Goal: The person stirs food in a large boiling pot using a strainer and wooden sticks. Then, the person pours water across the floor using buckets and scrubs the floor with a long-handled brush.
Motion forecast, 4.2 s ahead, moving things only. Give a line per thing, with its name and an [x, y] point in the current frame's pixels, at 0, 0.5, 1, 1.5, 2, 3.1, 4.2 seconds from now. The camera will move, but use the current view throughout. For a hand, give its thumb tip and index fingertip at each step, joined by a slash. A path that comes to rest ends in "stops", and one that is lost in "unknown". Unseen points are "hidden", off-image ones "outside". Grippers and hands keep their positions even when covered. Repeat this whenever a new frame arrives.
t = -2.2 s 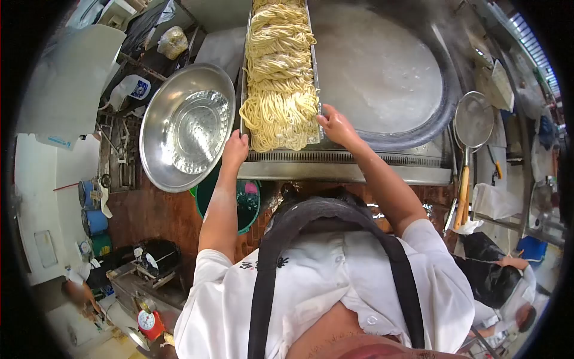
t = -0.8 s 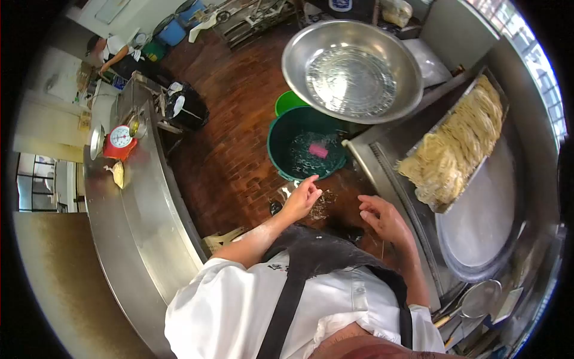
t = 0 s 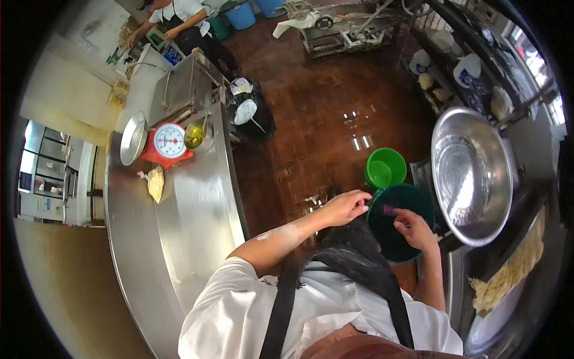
red-handled floor brush with green head: [284, 0] [284, 0] [284, 0] [284, 0] [284, 0] outside [305, 9]
left hand: [366, 209]/[369, 197] [262, 107]/[262, 105] [254, 25]/[256, 24] [235, 14]/[236, 15] outside outside outside
right hand: [397, 225]/[397, 212] [286, 52]/[281, 48] [299, 23]/[298, 23] outside outside outside outside

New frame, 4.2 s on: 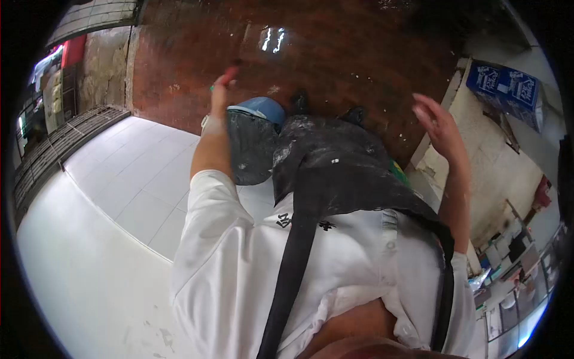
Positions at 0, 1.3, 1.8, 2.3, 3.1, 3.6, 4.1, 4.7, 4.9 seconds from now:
red-handled floor brush with green head: [230, 74] [310, 96] [305, 103] [431, 157] [438, 162] [370, 88] [456, 136] [473, 116] [396, 74]
left hand: [233, 83]/[233, 81] [239, 127]/[232, 119] [316, 110]/[315, 102] [455, 168]/[455, 166] [468, 170]/[465, 166] [442, 108]/[434, 104] [486, 138]/[486, 136] [502, 111]/[498, 109] [458, 69]/[458, 64]
right hand: [418, 109]/[416, 97] [357, 114]/[361, 105] [369, 138]/[371, 129] [502, 235]/[504, 231] [506, 231]/[508, 232] [496, 166]/[498, 162] [540, 188]/[534, 190] [552, 168]/[551, 167] [517, 102]/[516, 100]

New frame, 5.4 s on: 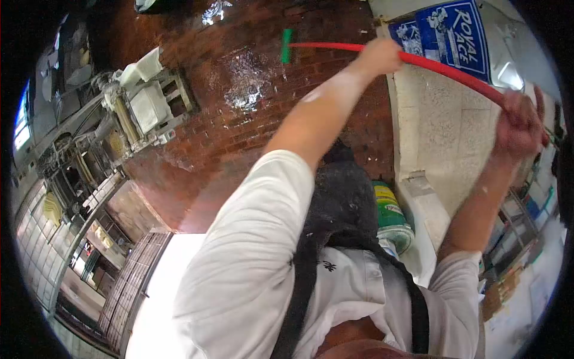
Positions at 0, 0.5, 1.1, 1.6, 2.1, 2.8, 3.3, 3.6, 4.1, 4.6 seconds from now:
red-handled floor brush with green head: [384, 53] [370, 59] [453, 90] [406, 165] [420, 112] [383, 181] [287, 215] [232, 233] [203, 210] [246, 199]
left hand: [397, 63]/[396, 57] [358, 67]/[348, 65] [424, 103]/[423, 98] [382, 162]/[382, 161] [403, 111]/[403, 108] [358, 186]/[359, 175] [269, 211]/[271, 210] [211, 226]/[218, 226] [190, 201]/[192, 196] [245, 169]/[250, 164]
right hand: [533, 110]/[530, 82] [495, 113]/[490, 79] [503, 231]/[507, 223] [404, 288]/[414, 287] [433, 224]/[438, 218] [344, 312]/[353, 307] [217, 296]/[221, 295] [148, 317]/[146, 312] [141, 284]/[139, 281] [189, 244]/[188, 241]

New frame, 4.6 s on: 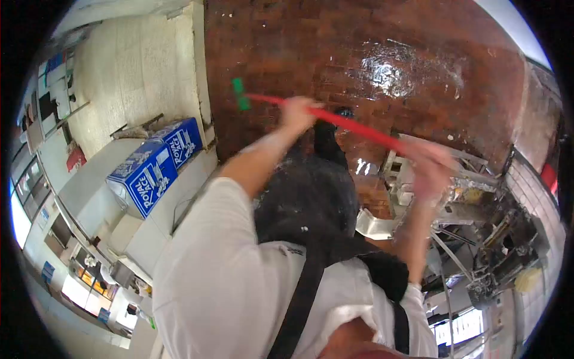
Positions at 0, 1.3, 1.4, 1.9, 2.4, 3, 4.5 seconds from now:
red-handled floor brush with green head: [309, 109] [310, 18] [393, 31] outside outside [494, 88] [544, 167]
left hand: [322, 109]/[315, 111] [306, 35]/[302, 35] [401, 51]/[402, 47] outside/[245, 4] [424, 35]/[422, 26] [482, 105]/[481, 101] [526, 170]/[525, 168]
right hand: [416, 151]/[414, 155] [417, 50]/[413, 41] [520, 117]/[518, 112] outside unknown

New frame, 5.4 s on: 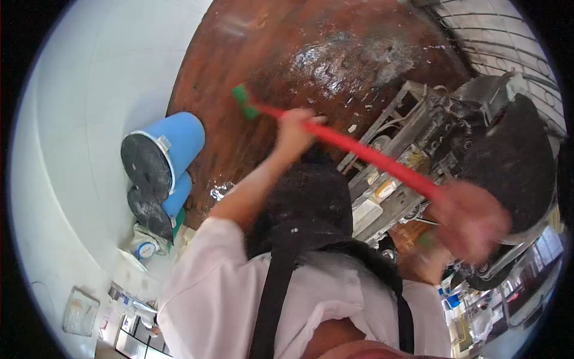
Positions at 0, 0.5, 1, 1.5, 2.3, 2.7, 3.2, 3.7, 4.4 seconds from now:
red-handled floor brush with green head: [309, 127] [414, 62] [285, 29] [234, 20] outside outside outside [486, 2] outside
left hand: [322, 124]/[313, 129] [421, 78]/[419, 74] [297, 49]/[300, 48] [246, 44]/[244, 47] [274, 2]/[271, 4] [423, 18]/[420, 16] outside [481, 36]/[472, 31] [474, 27]/[467, 22]
right hand: [452, 216]/[452, 214] [552, 180]/[546, 183] [403, 4]/[402, 7] outside outside unknown

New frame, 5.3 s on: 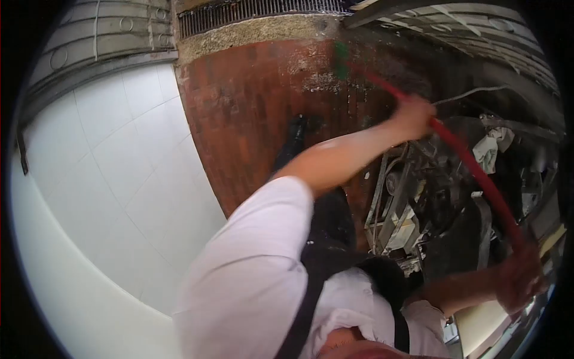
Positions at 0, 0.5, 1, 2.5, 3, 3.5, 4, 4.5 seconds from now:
red-handled floor brush with green head: [423, 117] [402, 79] [273, 86] [249, 179] [328, 234] [324, 220] [276, 259] [362, 281]
left hand: [433, 130]/[428, 121] [402, 85]/[402, 80] [266, 83]/[256, 89] [237, 156]/[241, 157] [351, 204]/[340, 203] [347, 185]/[342, 182] [276, 233]/[273, 235] [364, 251]/[360, 249]
right hand: [530, 282]/[540, 269] [523, 194]/[523, 182] [365, 109]/[362, 102] [316, 205]/[311, 200] [422, 325]/[423, 322] [400, 320]/[405, 316] [312, 279]/[309, 275] [368, 325]/[374, 317]

